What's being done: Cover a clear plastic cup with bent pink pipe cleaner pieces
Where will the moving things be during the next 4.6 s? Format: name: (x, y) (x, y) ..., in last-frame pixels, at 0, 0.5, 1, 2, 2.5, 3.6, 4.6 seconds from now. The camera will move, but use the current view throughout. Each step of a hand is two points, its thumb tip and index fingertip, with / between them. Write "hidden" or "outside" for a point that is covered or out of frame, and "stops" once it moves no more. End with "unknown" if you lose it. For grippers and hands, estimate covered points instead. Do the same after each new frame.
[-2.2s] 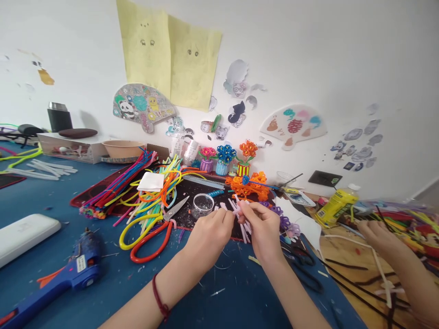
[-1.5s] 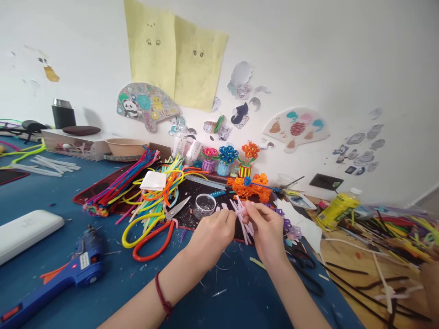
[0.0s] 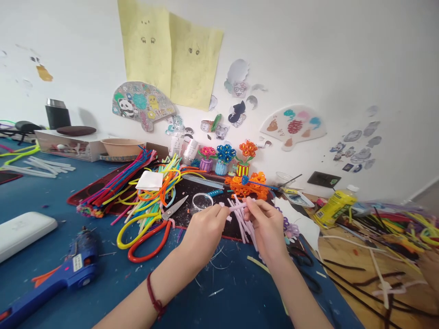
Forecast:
bunch of bent pink pipe cleaners: (238, 213) (230, 213) (227, 217) stops
left hand: (224, 214)/(225, 222) (227, 205)/(227, 213) (226, 209)/(225, 216) (229, 210)/(225, 217) (230, 210)/(225, 217) (224, 215)/(224, 222) (234, 218)/(229, 221)
right hand: (247, 199)/(246, 207) (241, 204)/(240, 207) (232, 212)/(229, 227) (229, 216)/(228, 227) (229, 215)/(224, 223) (227, 218)/(230, 231) (228, 218)/(228, 231)

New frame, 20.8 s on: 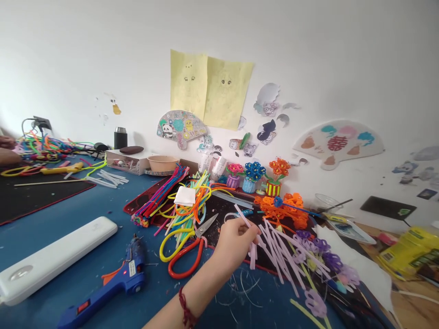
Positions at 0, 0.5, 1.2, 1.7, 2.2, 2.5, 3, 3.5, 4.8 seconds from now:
bunch of bent pink pipe cleaners: (255, 243) (255, 244) (256, 233) (252, 239) (253, 246) (257, 244) (262, 241) (280, 247) (278, 240)
single pink pipe cleaner piece: (244, 219) (245, 220) (255, 212) (237, 276) (238, 247) (243, 214) (251, 212) (268, 225) hidden
left hand: (257, 230)/(259, 238) (257, 233)/(260, 240) (256, 213)/(256, 218) (253, 218)/(255, 219) (242, 216)/(246, 216) (248, 212)/(241, 233) (264, 218)/(260, 219) (277, 231)/(271, 250) (271, 242)/(266, 240)

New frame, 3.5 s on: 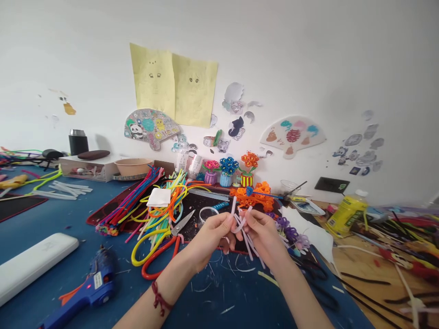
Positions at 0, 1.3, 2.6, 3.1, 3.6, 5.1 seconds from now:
bunch of bent pink pipe cleaners: (241, 230) (243, 225) (237, 225) (234, 226) stops
left hand: (238, 217)/(235, 234) (237, 227)/(234, 227) (233, 222)/(233, 224) (230, 222)/(229, 224) (228, 220)/(229, 225) (224, 217)/(227, 223)
right hand: (244, 214)/(241, 217) (241, 213)/(241, 221) (242, 213)/(240, 215) (243, 213)/(242, 215) (244, 213)/(244, 215) (237, 219)/(234, 228)

